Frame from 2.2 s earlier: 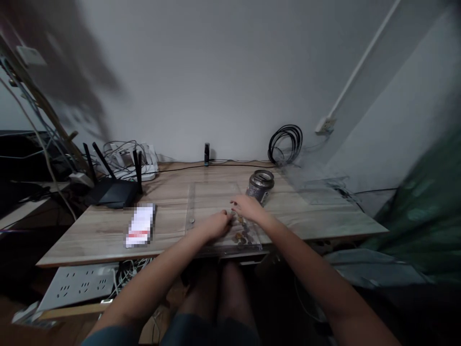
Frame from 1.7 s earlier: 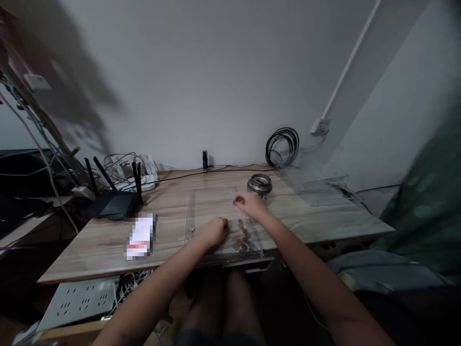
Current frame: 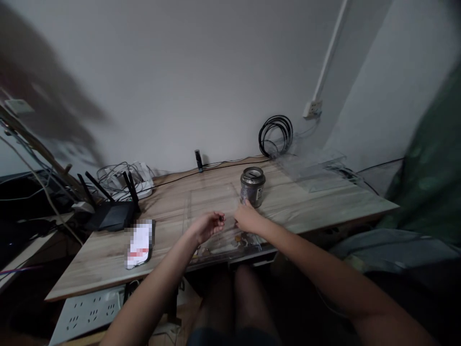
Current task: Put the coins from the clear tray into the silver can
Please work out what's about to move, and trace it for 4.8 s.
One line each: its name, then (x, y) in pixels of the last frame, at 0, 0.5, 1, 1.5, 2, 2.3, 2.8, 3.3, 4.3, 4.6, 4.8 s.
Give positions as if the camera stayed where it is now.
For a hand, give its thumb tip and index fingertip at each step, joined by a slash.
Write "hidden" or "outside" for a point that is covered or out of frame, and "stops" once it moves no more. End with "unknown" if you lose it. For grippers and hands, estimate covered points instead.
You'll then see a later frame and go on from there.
small handful of coins: (220, 220) (213, 230) (213, 230) (218, 226) (218, 227) (218, 228) (217, 229) (217, 228) (218, 230) (218, 229) hidden
left hand: (220, 217)/(222, 216) (215, 221)/(216, 219) (216, 220)/(219, 218) (219, 223)/(223, 218) (214, 219)/(220, 218) (215, 219)/(220, 220) (215, 221)/(222, 218) (212, 218)/(221, 217) (211, 218)/(222, 217) (206, 215)/(219, 215) (204, 214)/(216, 214)
right hand: (237, 226)/(238, 223) (248, 242)/(248, 241) (237, 232)/(237, 232) (247, 172)/(248, 173) (217, 222)/(216, 222) (217, 233)/(216, 232) (254, 169)/(254, 169) (241, 176)/(244, 173) (249, 171)/(248, 170) (231, 193)/(229, 191) (215, 231)/(214, 232)

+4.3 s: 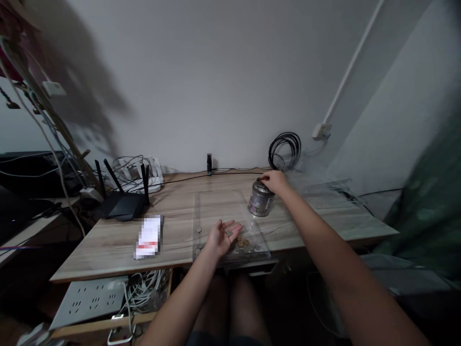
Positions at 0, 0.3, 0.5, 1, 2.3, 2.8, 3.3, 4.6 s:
small handful of silver coins: hidden hidden hidden hidden hidden hidden (188, 276) (214, 229)
left hand: (223, 220)/(233, 221) (218, 217)/(231, 218) (216, 215)/(229, 216) (219, 225)/(220, 224) (220, 223)/(222, 220) (192, 232)/(191, 236) (187, 265)/(191, 260) (213, 224)/(213, 218)
right hand: (262, 180)/(260, 179) (246, 198)/(243, 196) (228, 233)/(225, 234) (263, 179)/(263, 178) (256, 244)/(253, 248) (209, 240)/(205, 232) (205, 256)/(202, 253) (256, 180)/(258, 179)

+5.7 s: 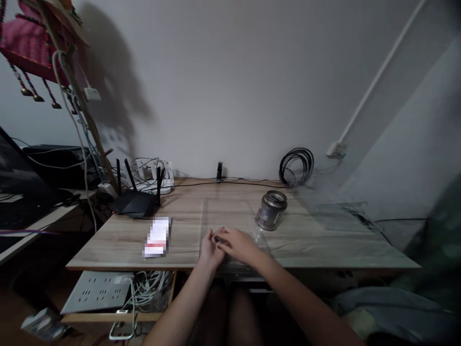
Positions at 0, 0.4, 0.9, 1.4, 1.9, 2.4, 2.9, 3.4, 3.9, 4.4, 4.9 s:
left hand: (215, 229)/(222, 226) (222, 231)/(223, 232) (220, 231)/(226, 227) (218, 230)/(225, 228) (216, 229)/(225, 229) (218, 230)/(226, 227) (219, 230)/(226, 226) (205, 219)/(209, 216) (208, 261)/(215, 258) (205, 261)/(208, 264) (207, 260)/(210, 262)
right hand: (226, 236)/(221, 231) (226, 239)/(220, 239) (271, 195)/(269, 196) (273, 194)/(274, 194) (221, 243)/(216, 240) (278, 195)/(278, 195) (275, 196)/(277, 193) (279, 196)/(274, 195) (250, 265)/(239, 254) (264, 262)/(258, 266) (266, 262)/(262, 263)

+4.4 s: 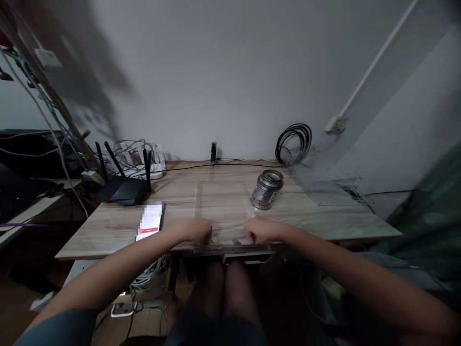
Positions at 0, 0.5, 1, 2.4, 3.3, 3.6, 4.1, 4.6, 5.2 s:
small handful of coins: hidden hidden hidden (235, 210) (236, 181) (231, 184) (233, 186) (234, 189) (230, 186)
left hand: (200, 243)/(203, 246) (202, 242)/(205, 244) (198, 243)/(197, 244) (236, 205)/(234, 210) (241, 179)/(237, 182) (233, 179)/(233, 183) (233, 175)/(239, 188) (232, 178)/(240, 188) (227, 175)/(239, 179)
right hand: (258, 240)/(253, 244) (260, 240)/(256, 241) (262, 241)/(255, 245) (275, 174)/(277, 175) (237, 183)/(233, 182) (234, 183)/(233, 184) (236, 188)/(235, 188) (239, 186)/(236, 188) (244, 179)/(241, 179)

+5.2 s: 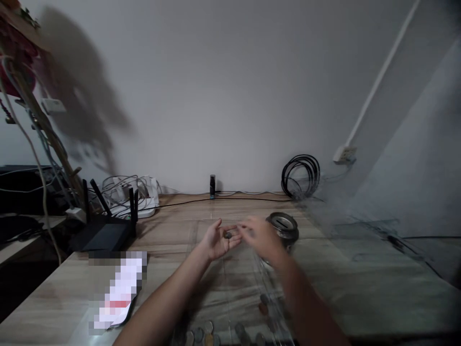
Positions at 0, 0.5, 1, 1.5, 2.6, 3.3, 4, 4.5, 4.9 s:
right hand: (245, 227)/(242, 225) (277, 215)/(277, 217) (281, 219)/(281, 221) (230, 236)/(227, 238) (270, 213)/(266, 213) (265, 307)/(265, 300) (284, 221)/(284, 222) (271, 306)/(267, 299) (269, 282)/(268, 282)

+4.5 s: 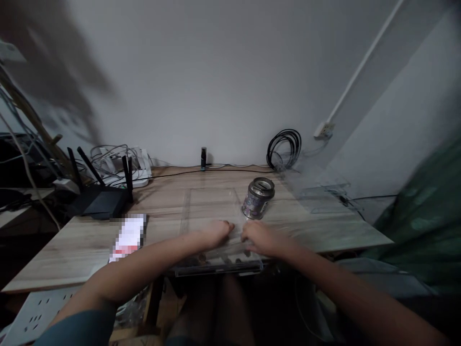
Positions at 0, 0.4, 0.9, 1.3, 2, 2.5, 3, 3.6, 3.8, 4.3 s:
left hand: (224, 236)/(229, 235) (214, 226)/(220, 223) (232, 208)/(225, 205) (240, 203)/(239, 196) (198, 259)/(203, 258) (192, 259)/(201, 261) (198, 264)/(211, 261) (194, 264)/(202, 268) stops
right hand: (249, 240)/(246, 237) (249, 225)/(248, 226) (252, 189)/(250, 185) (256, 188)/(250, 185) (259, 182)/(261, 183) (233, 261)/(223, 252) (228, 265)/(223, 264) (266, 184)/(266, 185) (266, 186)/(267, 186) (262, 186)/(263, 185)

